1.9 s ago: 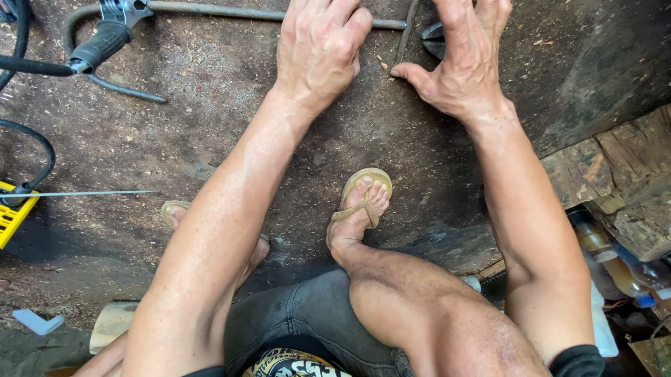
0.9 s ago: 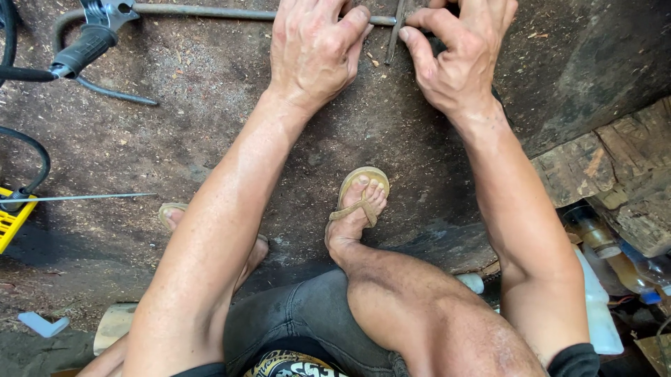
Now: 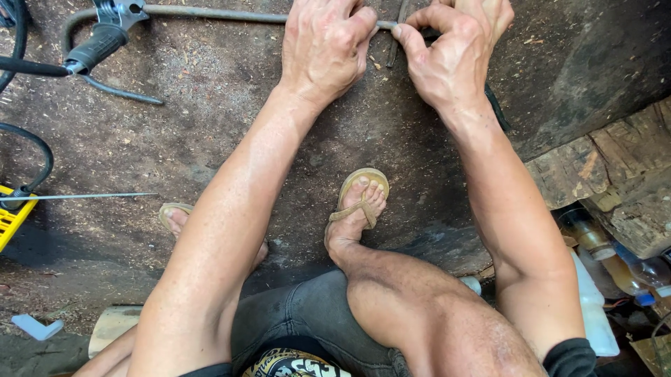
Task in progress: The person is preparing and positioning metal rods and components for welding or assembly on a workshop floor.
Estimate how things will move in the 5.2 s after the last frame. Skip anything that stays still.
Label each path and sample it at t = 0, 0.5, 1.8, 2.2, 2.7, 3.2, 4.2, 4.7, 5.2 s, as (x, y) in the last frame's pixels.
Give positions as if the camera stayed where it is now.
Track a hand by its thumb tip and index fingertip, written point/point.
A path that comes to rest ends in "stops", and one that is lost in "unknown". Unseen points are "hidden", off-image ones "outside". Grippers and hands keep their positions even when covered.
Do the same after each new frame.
long hooked metal rod with clamp attached: (220, 13) (220, 12) (222, 9) (226, 9) (205, 8) (181, 32) (85, 104) (91, 96) (96, 89)
left hand: (365, 29)/(365, 27) (363, 23)/(362, 22) (370, 13)/(355, 22) (371, 13)/(354, 19) (357, 29)/(346, 4) (240, 120)/(229, 114) (293, 46)/(294, 40) unknown
right hand: (402, 37)/(411, 30) (449, 119)/(502, 61) (455, 116)/(496, 65) (455, 115)/(496, 68) (407, 279)/(425, 248) outside (413, 54)/(414, 40) (392, 20)/(402, 17) (390, 19)/(398, 15)

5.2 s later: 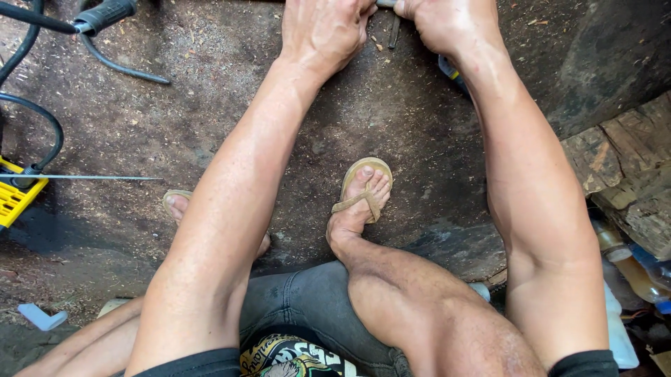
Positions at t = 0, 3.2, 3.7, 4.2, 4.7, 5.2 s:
long hooked metal rod with clamp attached: (121, 68) hidden hidden (110, 79) (210, 1) (210, 1)
short metal rod: (397, 15) (387, 22) (388, 24) (381, 21) stops
right hand: (398, 3)/outside (381, 1)/(396, 35) (398, 2)/(408, 41) (465, 73)/(503, 39) (469, 108)/(492, 78) (453, 104)/(475, 79)

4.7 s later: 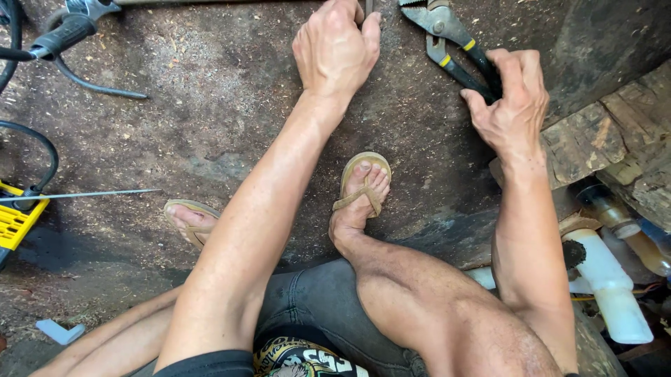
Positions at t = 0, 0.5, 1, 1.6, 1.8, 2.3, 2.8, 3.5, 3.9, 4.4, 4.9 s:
long hooked metal rod with clamp attached: (189, 1) (189, 1) (189, 1) (189, 1) (189, 1) (195, 4) (304, 4) (319, 5) stops
short metal rod: (369, 7) (370, 4) (375, 6) (419, 58) (447, 91) (486, 54) (485, 30) (479, 29) (477, 29) (466, 35) (460, 34)
pliers with black and yellow handles: (454, 44) (437, 44) (439, 49) (484, 137) (477, 141) stops
left hand: (375, 14)/(354, 24) (372, 15)/(358, 30) (377, 16)/(360, 32) (410, 77)/(400, 83) (430, 112)/(416, 118) (242, 26)/(236, 18) (356, 14)/(353, 18) (363, 21)/(361, 16) (364, 21)/(361, 15) (364, 24)/(360, 18) (360, 22)/(359, 13)
right hand: (470, 95)/(492, 62) (452, 91)/(474, 64) (439, 98)/(472, 61) (461, 151)/(478, 136) (448, 101)/(447, 90) (479, 60)/(485, 50) (471, 45)/(490, 28) (463, 37)/(480, 25) (460, 34)/(481, 23) (475, 23)/(479, 16) (466, 21)/(469, 23)

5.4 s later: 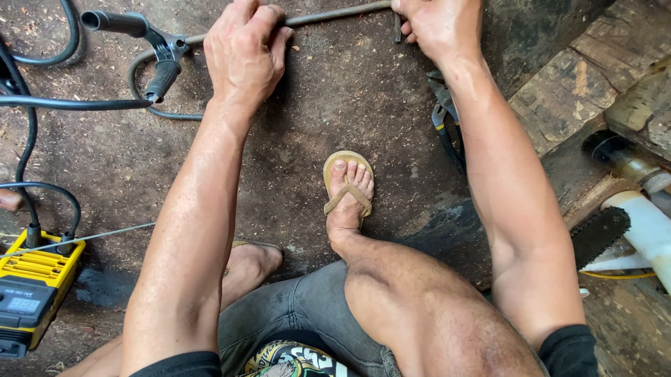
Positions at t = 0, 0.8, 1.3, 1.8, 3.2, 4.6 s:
long hooked metal rod with clamp attached: (257, 26) (256, 28) (257, 29) (258, 30) (245, 32) (233, 33)
left hand: (283, 31)/(279, 18) (269, 40)/(261, 26) (274, 31)/(271, 28) (274, 32)/(270, 28) (279, 39)/(273, 27) (295, 29)/(285, 25)
right hand: outside/(401, 3) outside/(404, 14) outside/(403, 10) (399, 3)/(400, 15) stops

